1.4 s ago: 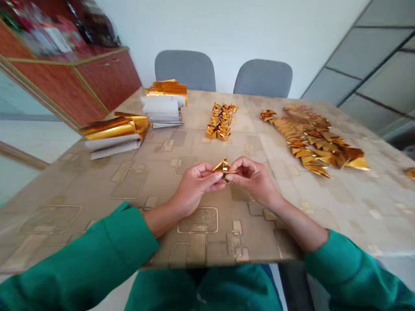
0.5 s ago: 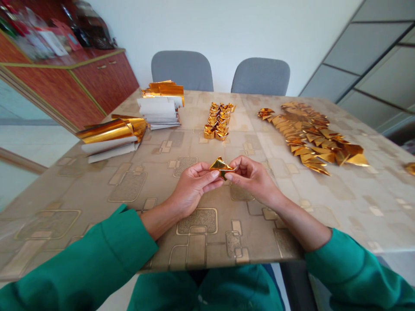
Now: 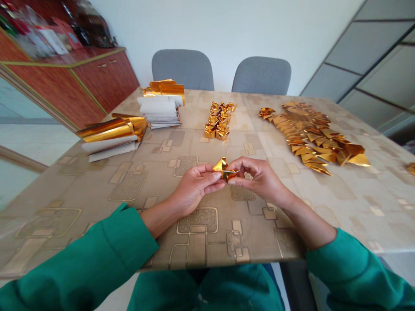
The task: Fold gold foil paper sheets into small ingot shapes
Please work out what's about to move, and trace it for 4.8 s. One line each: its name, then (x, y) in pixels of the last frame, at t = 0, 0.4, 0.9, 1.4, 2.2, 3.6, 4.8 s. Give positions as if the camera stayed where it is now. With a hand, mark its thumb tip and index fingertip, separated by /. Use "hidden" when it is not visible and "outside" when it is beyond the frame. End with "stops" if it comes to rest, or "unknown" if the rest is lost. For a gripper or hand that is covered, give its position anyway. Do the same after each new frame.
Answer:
right hand: (228, 182)/(228, 175) (228, 186)/(229, 181) (227, 183)/(231, 183) (227, 176)/(231, 180) (223, 178)/(235, 174) (222, 178)/(231, 180) (221, 174)/(230, 180)

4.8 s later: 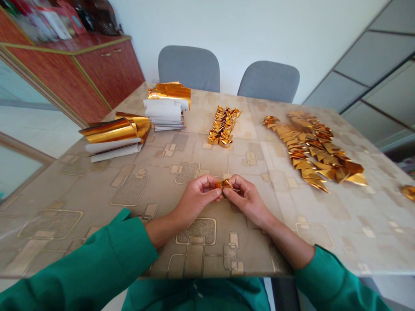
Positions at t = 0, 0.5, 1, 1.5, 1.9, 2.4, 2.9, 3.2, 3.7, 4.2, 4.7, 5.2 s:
folded gold foil ingot: (224, 185) (224, 181) (224, 182) (221, 181) (222, 180) (227, 186) (229, 194) (230, 197) (229, 197) (229, 202) (228, 202) (231, 193)
left hand: (225, 190)/(219, 188) (223, 187)/(216, 182) (225, 188)/(218, 182) (222, 185)/(214, 178) (223, 183)/(216, 180) (224, 184)/(220, 185) (226, 189)/(224, 193) (227, 193)/(224, 197) (228, 193)/(224, 196) (227, 197)/(225, 202) (226, 197)/(227, 199) (226, 190)/(226, 193)
right hand: (224, 188)/(231, 193) (223, 189)/(225, 192) (222, 190)/(228, 196) (227, 186)/(232, 196) (229, 188)/(232, 196) (225, 195)/(232, 202) (232, 187)/(229, 197) (232, 188)/(231, 197) (232, 190)/(230, 197) (236, 195)/(235, 203) (238, 195)/(230, 199) (236, 187)/(238, 195)

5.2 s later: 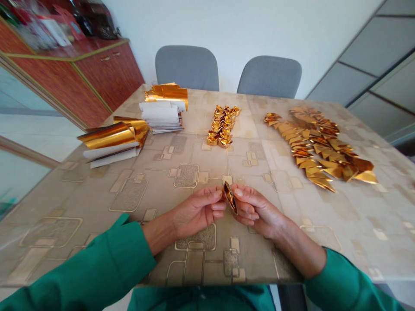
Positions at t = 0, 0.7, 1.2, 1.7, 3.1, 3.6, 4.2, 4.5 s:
folded gold foil ingot: (230, 197) (222, 191) (226, 194) (224, 196) (226, 193) (223, 197) (224, 195) (222, 191)
left hand: (224, 194)/(225, 197) (221, 190)/(220, 179) (222, 192)/(223, 182) (219, 193)/(220, 184) (224, 191)/(226, 182) (226, 195)/(227, 186) (225, 193)/(227, 184) (220, 185)/(225, 179)

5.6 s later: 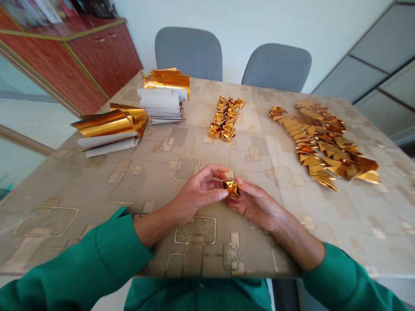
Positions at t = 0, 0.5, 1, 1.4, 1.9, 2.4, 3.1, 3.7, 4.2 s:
folded gold foil ingot: (231, 188) (222, 192) (221, 193) (221, 194) (218, 194) (228, 189) (233, 182) (234, 186) (230, 180)
left hand: (229, 192)/(230, 176) (227, 191)/(230, 186) (226, 189)/(230, 187) (226, 192)/(229, 185) (225, 194)/(229, 188) (223, 188)/(227, 178) (226, 186)/(227, 174) (229, 188)/(228, 175) (227, 187)/(223, 175)
right hand: (236, 182)/(229, 183) (229, 189)/(227, 195) (227, 194)/(223, 192) (228, 194)/(225, 193) (225, 195)/(221, 192) (232, 188)/(230, 191) (237, 179)/(231, 189) (236, 181)/(233, 179) (238, 185)/(232, 177)

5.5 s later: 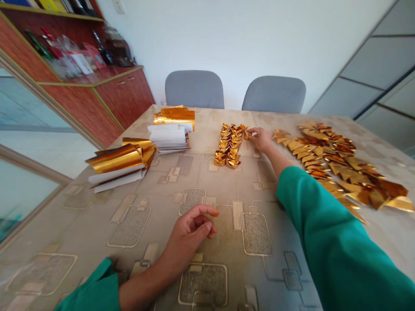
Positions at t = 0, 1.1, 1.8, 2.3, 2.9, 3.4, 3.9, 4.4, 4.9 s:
gold foil sheet with white back: hidden hidden (116, 158) (118, 162) (231, 241) (250, 228) (251, 233) (239, 223) (231, 215)
left hand: (215, 223)/(217, 216) (214, 223)/(217, 218) (116, 172)/(124, 169) (111, 176)/(110, 178) (214, 231)/(219, 220) (221, 242)/(238, 220) (231, 243)/(242, 239) (226, 246)/(228, 239) (220, 221)/(224, 211)
right hand: (251, 137)/(247, 133) (253, 134)/(246, 125) (269, 202)/(264, 198) (256, 216)/(250, 211) (269, 221)/(237, 201) (251, 213)/(256, 186) (250, 213)/(253, 187) (251, 237)/(243, 212) (247, 209)/(248, 214)

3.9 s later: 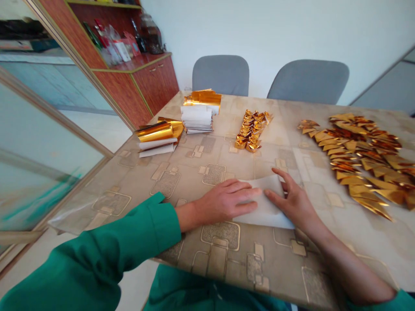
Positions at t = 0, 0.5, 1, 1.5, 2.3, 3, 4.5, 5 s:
gold foil sheet with white back: (265, 204) (254, 193) (248, 187) (246, 186) (246, 187) (248, 184) stops
left hand: (246, 208)/(255, 208) (241, 210)/(243, 207) (237, 190)/(242, 184) (250, 235)/(253, 196) unknown
right hand: (265, 189)/(271, 170) (264, 206)/(259, 186) (262, 186)/(262, 191) (261, 181)/(262, 187) (259, 181)/(265, 186) (260, 194)/(254, 186) (269, 196)/(266, 198) (275, 205)/(269, 203)

